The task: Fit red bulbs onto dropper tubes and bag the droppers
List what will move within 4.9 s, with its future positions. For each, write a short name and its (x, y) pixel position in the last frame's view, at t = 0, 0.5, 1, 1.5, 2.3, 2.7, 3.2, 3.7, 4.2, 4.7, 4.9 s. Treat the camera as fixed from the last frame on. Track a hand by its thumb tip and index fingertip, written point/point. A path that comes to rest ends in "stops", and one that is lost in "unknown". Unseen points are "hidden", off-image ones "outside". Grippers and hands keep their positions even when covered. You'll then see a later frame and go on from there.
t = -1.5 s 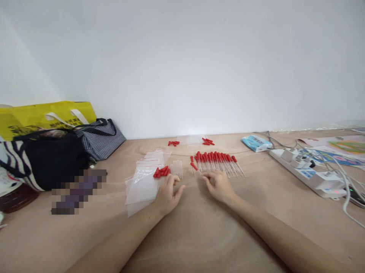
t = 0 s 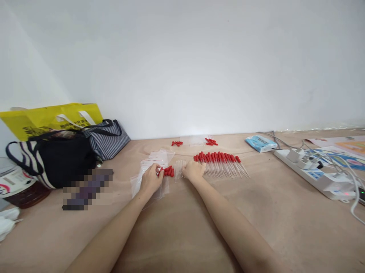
red rubber bulb: (159, 169) (183, 180) (191, 187) (192, 185) (191, 194) (192, 196) (193, 192) (202, 158) (200, 158) hidden hidden
clear dropper tube: (185, 168) (193, 164) (204, 179) (202, 186) (201, 192) (201, 196) (198, 191) (206, 166) (202, 166) hidden hidden
left hand: (162, 171)/(161, 169) (181, 182)/(184, 181) (192, 187)/(194, 188) (190, 186)/(195, 187) (195, 194)/(195, 197) (196, 197)/(195, 201) (193, 192)/(197, 191) (186, 191)/(185, 188) (187, 194)/(189, 192) (171, 175)/(169, 177) (163, 174)/(162, 171)
right hand: (185, 167)/(188, 169) (197, 168)/(199, 172) (212, 183)/(206, 181) (209, 190)/(206, 190) (211, 192)/(202, 193) (207, 195)/(202, 198) (202, 195)/(198, 194) (206, 168)/(204, 165) (200, 164)/(201, 165) (188, 168)/(191, 172) (186, 169)/(189, 172)

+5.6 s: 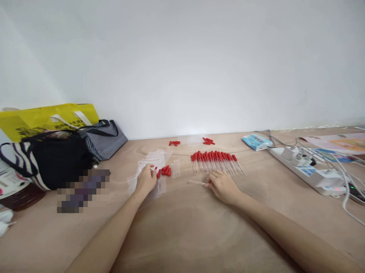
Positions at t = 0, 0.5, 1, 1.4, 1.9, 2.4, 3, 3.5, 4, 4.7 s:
red rubber bulb: (155, 168) (184, 189) (187, 186) (188, 187) (186, 192) (188, 193) (199, 160) (202, 157) hidden hidden
clear dropper tube: (199, 183) (203, 186) (199, 185) (197, 186) (196, 191) (196, 192) (204, 169) (205, 164) hidden hidden
red rubber bulb: hidden hidden hidden hidden hidden hidden hidden (159, 174) (152, 167) (179, 180)
clear dropper tube: hidden hidden hidden hidden hidden hidden hidden hidden (178, 170) (193, 169)
left hand: (154, 170)/(155, 167) (186, 191)/(190, 184) (189, 186)/(190, 188) (189, 187)/(191, 190) (191, 192)/(191, 194) (191, 192)/(193, 195) (173, 178)/(171, 167) (161, 176)/(162, 170) (151, 172)/(153, 162) (180, 182)/(183, 181)
right hand: (207, 184)/(209, 185) (208, 189)/(211, 185) (204, 185)/(206, 187) (201, 187)/(203, 191) (200, 190)/(202, 196) (199, 191)/(200, 196) (205, 171)/(203, 171) (204, 161)/(204, 163) (178, 166)/(182, 169) (194, 170)/(194, 171)

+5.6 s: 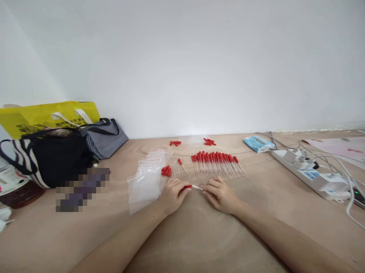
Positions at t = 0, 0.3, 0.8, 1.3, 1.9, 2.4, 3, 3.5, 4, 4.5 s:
dropper with red bulb: (182, 167) (182, 167) (182, 167) (182, 167) (182, 167) (182, 167) (185, 164) (190, 162) stops
red rubber bulb: (188, 187) (187, 188) (189, 192) (188, 192) (187, 190) (194, 159) hidden hidden hidden hidden
clear dropper tube: (198, 188) (196, 191) (197, 192) (196, 192) (194, 191) (197, 166) hidden hidden hidden hidden
red rubber bulb: hidden hidden hidden hidden hidden hidden (169, 173) (169, 170) (167, 170) (187, 186)
clear dropper tube: hidden hidden hidden hidden hidden hidden hidden hidden (178, 170) (201, 174)
left hand: (191, 189)/(191, 188) (190, 190)/(191, 191) (191, 192)/(192, 193) (189, 192)/(193, 195) (188, 189)/(191, 189) (170, 178)/(169, 169) (172, 176)/(173, 171) (170, 172)/(171, 166) (170, 169)/(169, 171) (183, 188)/(185, 187)
right hand: (205, 193)/(200, 192) (205, 195)/(199, 195) (203, 192)/(200, 193) (200, 192)/(198, 194) (198, 193)/(197, 194) (198, 164)/(197, 164) (187, 167)/(191, 169) (189, 166)/(191, 169) (180, 167)/(183, 170) (203, 174)/(200, 174)

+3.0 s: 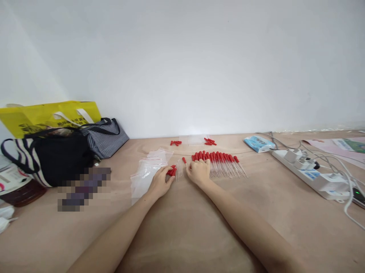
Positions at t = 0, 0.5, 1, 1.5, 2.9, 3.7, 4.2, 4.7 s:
red rubber bulb: (170, 172) (169, 170) (168, 169) (188, 186) (189, 188) (189, 190) (189, 189) (191, 158)
clear dropper tube: hidden hidden (179, 169) (202, 173) (198, 188) (197, 190) (196, 189) (194, 166)
left hand: (173, 176)/(174, 170) (171, 172)/(172, 166) (171, 168)/(170, 171) (184, 187)/(185, 187) (190, 188)/(193, 192) (191, 190)/(193, 195) (191, 189)/(192, 186) (173, 181)/(169, 173)
right hand: (188, 166)/(192, 169) (189, 166)/(192, 169) (180, 166)/(184, 169) (204, 173)/(201, 174) (205, 189)/(199, 189) (201, 190)/(197, 191) (200, 191)/(198, 192) (194, 163)/(194, 162)

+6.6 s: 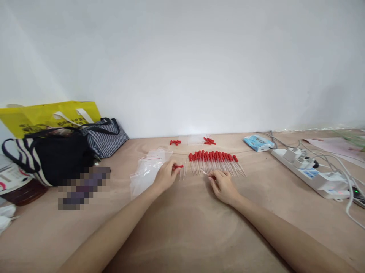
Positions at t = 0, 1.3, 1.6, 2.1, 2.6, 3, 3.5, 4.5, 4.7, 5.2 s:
red rubber bulb: (179, 166) (185, 187) (187, 190) (186, 195) (188, 192) (187, 191) (196, 156) hidden hidden hidden
clear dropper tube: (207, 175) (195, 188) (196, 189) (196, 193) (195, 191) (193, 191) (199, 163) hidden hidden hidden
red rubber bulb: hidden (171, 167) (171, 167) (171, 167) (171, 167) (171, 167) (171, 167) (171, 162) (180, 171) (190, 188)
clear dropper tube: hidden hidden hidden hidden hidden hidden hidden (183, 167) (191, 161) (201, 181)
left hand: (179, 169)/(179, 168) (187, 187)/(190, 190) (189, 191)/(190, 194) (191, 194)/(190, 198) (190, 191)/(190, 192) (188, 191)/(190, 190) (178, 185)/(179, 177) (169, 165)/(170, 167) (177, 173)/(179, 173) (191, 189)/(193, 188)
right hand: (211, 179)/(208, 180) (201, 191)/(195, 191) (203, 189)/(197, 191) (199, 193)/(198, 196) (198, 191)/(194, 192) (198, 192)/(196, 192) (198, 163)/(198, 161) (188, 164)/(188, 166) (196, 165)/(195, 166) (208, 184)/(204, 184)

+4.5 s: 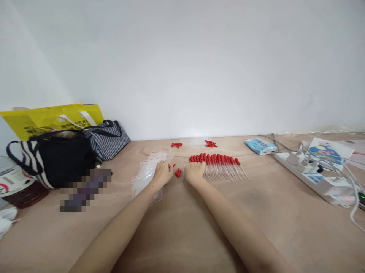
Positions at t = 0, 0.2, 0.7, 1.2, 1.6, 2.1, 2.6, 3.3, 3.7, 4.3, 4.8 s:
red rubber bulb: (173, 165) (182, 174) (193, 192) (191, 187) (190, 188) (191, 193) (189, 197) (190, 163) stops
clear dropper tube: (185, 170) (193, 164) (203, 184) (201, 187) (199, 189) (199, 193) (199, 195) (194, 171) (190, 170) stops
red rubber bulb: hidden hidden hidden hidden hidden hidden hidden hidden hidden (174, 171) (185, 179)
clear dropper tube: hidden hidden hidden hidden hidden hidden hidden hidden hidden (182, 175) (203, 173)
left hand: (171, 168)/(172, 169) (179, 176)/(181, 177) (194, 193)/(195, 192) (191, 188)/(194, 188) (192, 188)/(193, 191) (193, 193)/(193, 196) (195, 195)/(195, 200) (178, 183)/(176, 175) (176, 180)/(176, 176) (178, 169)/(176, 175) (183, 181)/(187, 180)
right hand: (190, 167)/(190, 169) (198, 168)/(197, 169) (211, 188)/(206, 188) (206, 190)/(202, 190) (205, 192)/(201, 192) (205, 192)/(201, 194) (202, 193)/(200, 196) (195, 172)/(192, 170) (189, 167)/(189, 169) (183, 173)/(185, 176) (208, 177)/(201, 175)

